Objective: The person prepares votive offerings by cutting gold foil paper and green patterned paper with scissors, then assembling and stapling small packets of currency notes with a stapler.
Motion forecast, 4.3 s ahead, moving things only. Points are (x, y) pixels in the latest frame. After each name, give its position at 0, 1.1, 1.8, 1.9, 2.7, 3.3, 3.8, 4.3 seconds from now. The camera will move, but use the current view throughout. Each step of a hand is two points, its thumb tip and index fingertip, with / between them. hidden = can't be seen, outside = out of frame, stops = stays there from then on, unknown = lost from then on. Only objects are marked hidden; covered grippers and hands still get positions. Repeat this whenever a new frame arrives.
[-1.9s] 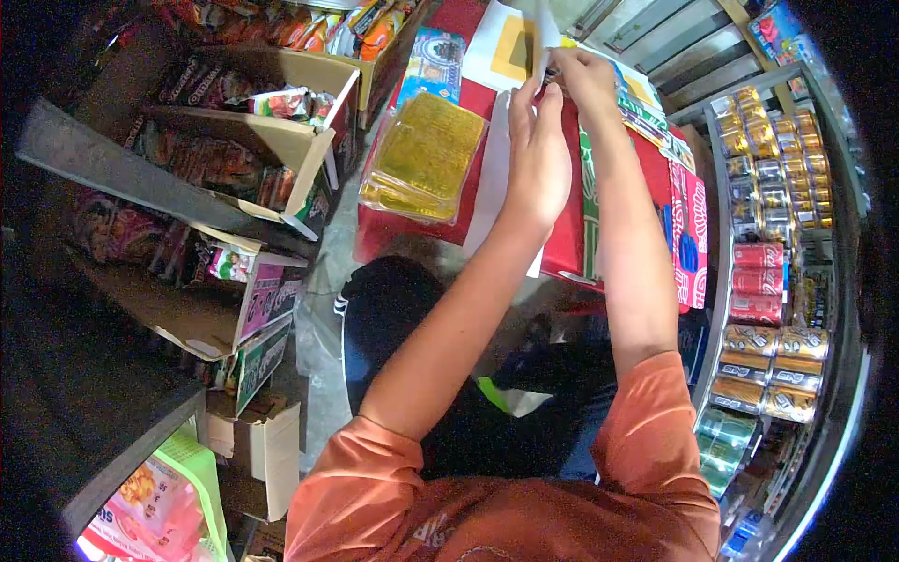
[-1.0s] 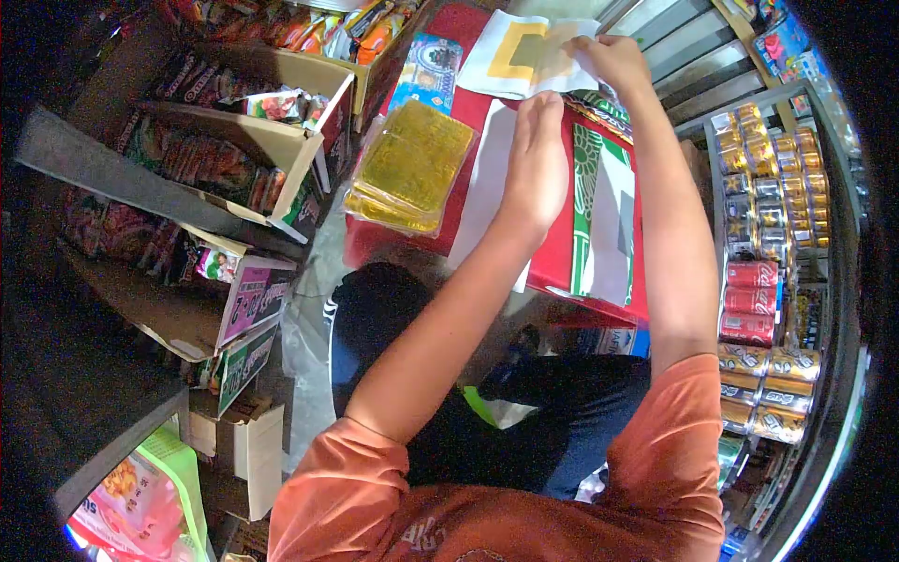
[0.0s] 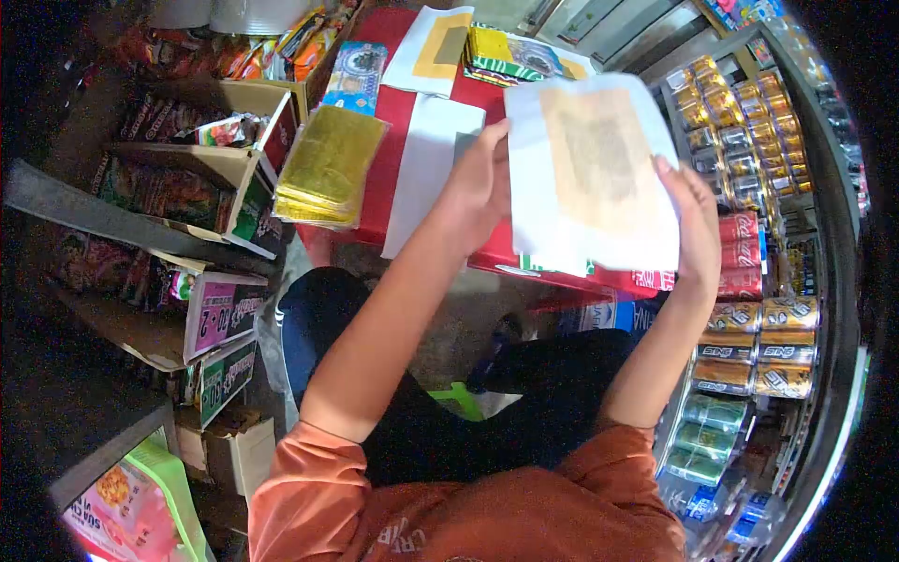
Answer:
white joss paper sheet with gold and orange center: (596, 166) (592, 214) (601, 235) (604, 231) (604, 239) (603, 236) stops
left hand: (512, 118)/(535, 131) (577, 164)/(583, 166) (599, 200)/(598, 203) (605, 190)/(603, 192) (599, 183)/(594, 173) (597, 174)/(590, 168) (593, 171)/(588, 166) (590, 166)/(585, 162)
right hand: (659, 161)/(645, 162) (612, 200)/(603, 152) (635, 191)/(621, 179) (632, 194)/(621, 181) (628, 200)/(622, 186) (643, 198)/(634, 189) (657, 201)/(650, 187) (610, 221)/(602, 198)

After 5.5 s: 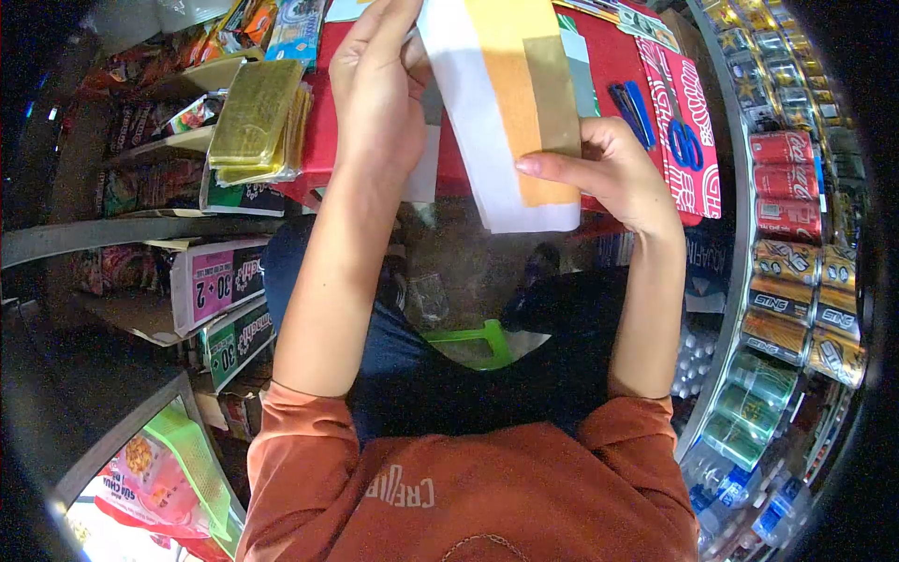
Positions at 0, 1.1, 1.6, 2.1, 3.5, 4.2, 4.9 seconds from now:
white joss paper sheet with gold and orange center: (508, 84) (483, 70) (481, 69) (484, 72) (570, 77) (579, 110) (591, 98)
left hand: outside outside outside outside (531, 66)/(541, 71) (549, 97)/(558, 98) (545, 104)/(551, 103)
right hand: (523, 169)/(528, 163) (519, 180)/(513, 152) (522, 172)/(514, 139) (525, 180)/(520, 154) (593, 89)/(569, 82) (621, 85)/(597, 78) (639, 82)/(622, 66)

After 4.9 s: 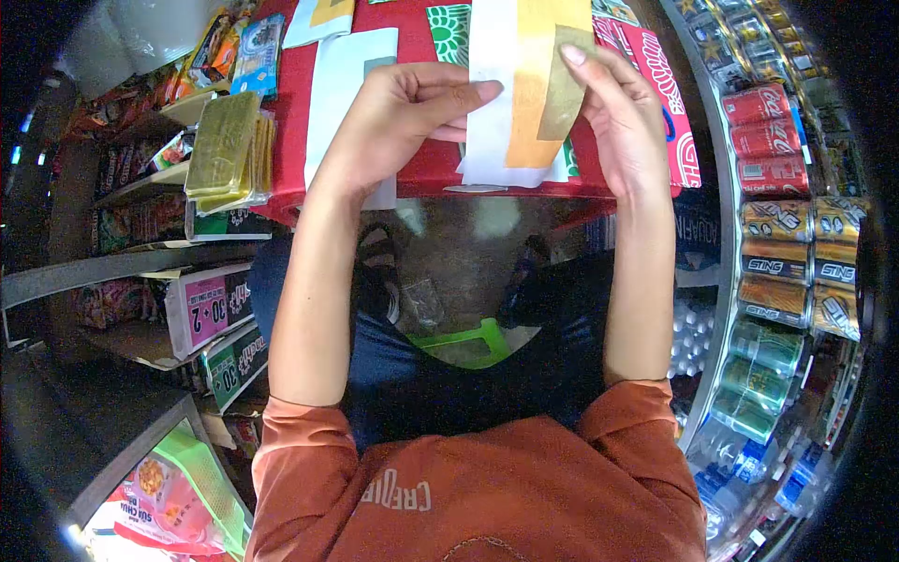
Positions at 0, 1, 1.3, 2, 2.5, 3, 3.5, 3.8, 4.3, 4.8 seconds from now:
white joss paper sheet with gold and orange center: (530, 81) (541, 97) (545, 101) (556, 122) (517, 73) (507, 93) (510, 94) (511, 89) (512, 88) (527, 101)
left hand: (483, 96)/(492, 93) (498, 113)/(507, 112) (504, 115)/(507, 120) (508, 134)/(510, 137) (474, 77)/(486, 80) (458, 61)/(466, 66) (460, 61)/(470, 67) (493, 95)/(494, 89) (494, 96)/(497, 90) (517, 122)/(514, 121)
right hand: (574, 55)/(559, 43) (608, 49)/(594, 37) (622, 50)/(606, 41) (654, 46)/(634, 44) (542, 91)/(520, 92) (532, 105)/(527, 111) (530, 106)/(533, 108) (530, 97)/(533, 98) (534, 95)/(527, 91) (572, 61)/(554, 71)

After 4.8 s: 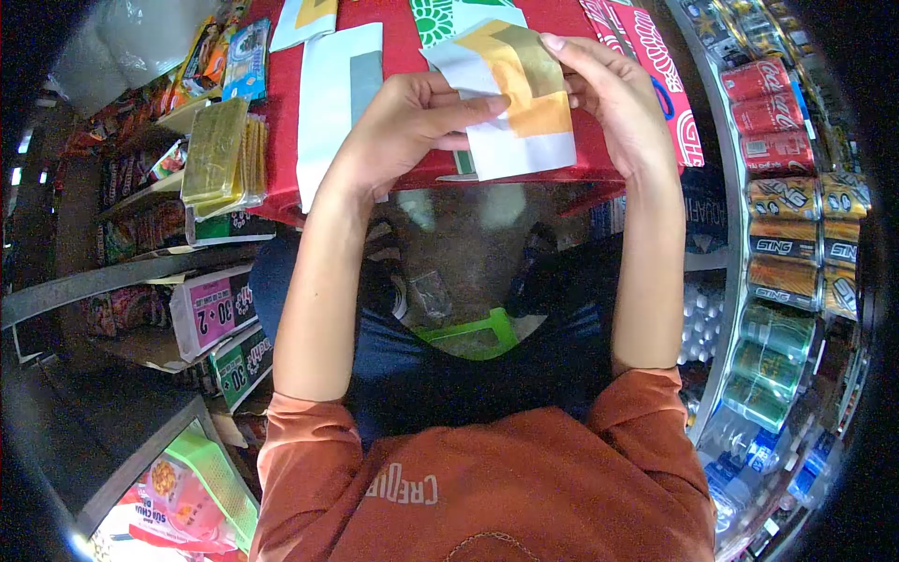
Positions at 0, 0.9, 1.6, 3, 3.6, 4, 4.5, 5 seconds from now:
white joss paper sheet with gold and orange center: (511, 84) (576, 193) (592, 253) (555, 254) (615, 173) (518, 68) (495, 78) (495, 77)
left hand: (500, 106)/(500, 106) (552, 190)/(609, 94) (567, 220)/(582, 196) (519, 224)/(523, 197) (430, 149)/(424, 127) (456, 17)/outside (475, 113)/(467, 67) (495, 142)/(490, 77)
right hand: (553, 39)/(538, 51) (598, 180)/(594, 163) (662, 245)/(667, 218) (640, 238)/(648, 218) (668, 189)/(659, 181) (546, 53)/(536, 59) (531, 69)/(539, 58) (536, 69)/(544, 47)

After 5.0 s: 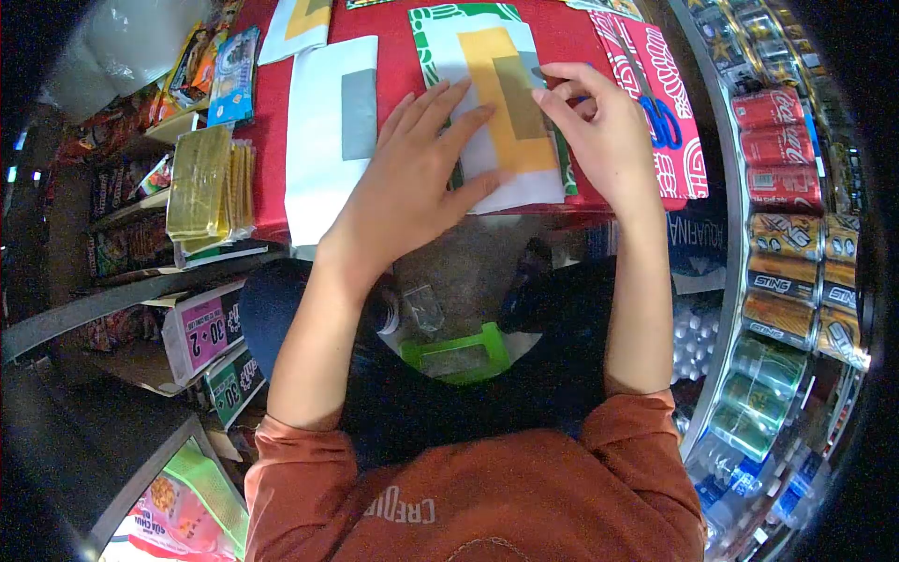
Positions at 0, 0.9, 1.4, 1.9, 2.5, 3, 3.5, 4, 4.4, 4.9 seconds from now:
left hand: (494, 181)/(493, 108) (487, 225)/(502, 120) (495, 218)/(505, 120) (502, 209)/(503, 121) (505, 209)/(504, 123) (490, 212)/(491, 121) (487, 206)/(492, 120) unknown
right hand: (543, 98)/(552, 72) (547, 202)/(542, 88) (545, 200)/(541, 88) (539, 205)/(541, 87) (536, 203)/(540, 86) (542, 202)/(548, 88) (543, 199)/(543, 86) (541, 202)/(543, 87) (532, 194)/(548, 83) (507, 173)/(539, 93)

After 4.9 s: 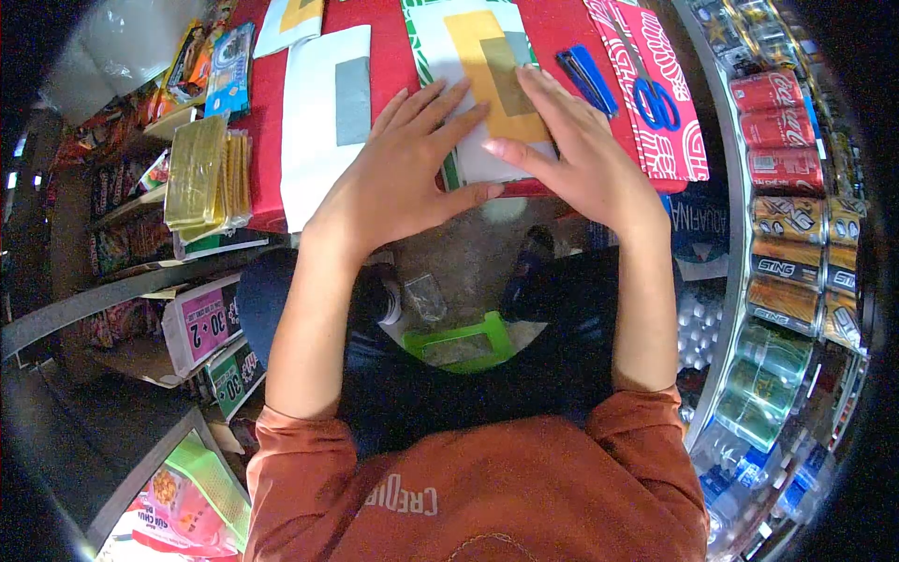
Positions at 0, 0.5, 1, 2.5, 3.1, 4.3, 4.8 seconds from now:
blue votive banknote: (229, 69) (229, 69) (229, 69) (260, 52) outside (219, 66) (254, 59)
blue votive banknote: hidden hidden hidden (139, 127) (139, 127) (145, 137) outside
left hand: (484, 189)/(487, 103) (475, 162)/(470, 84) (445, 100)/(438, 55) (217, 67)/(211, 52) (200, 57)/(235, 40) (198, 67)/(242, 45) (220, 63)/(275, 40)
right hand: (501, 153)/(532, 74) (530, 109)/(542, 60) (523, 93)/(522, 59) (282, 57)/(281, 46) outside (262, 28)/(252, 28) unknown

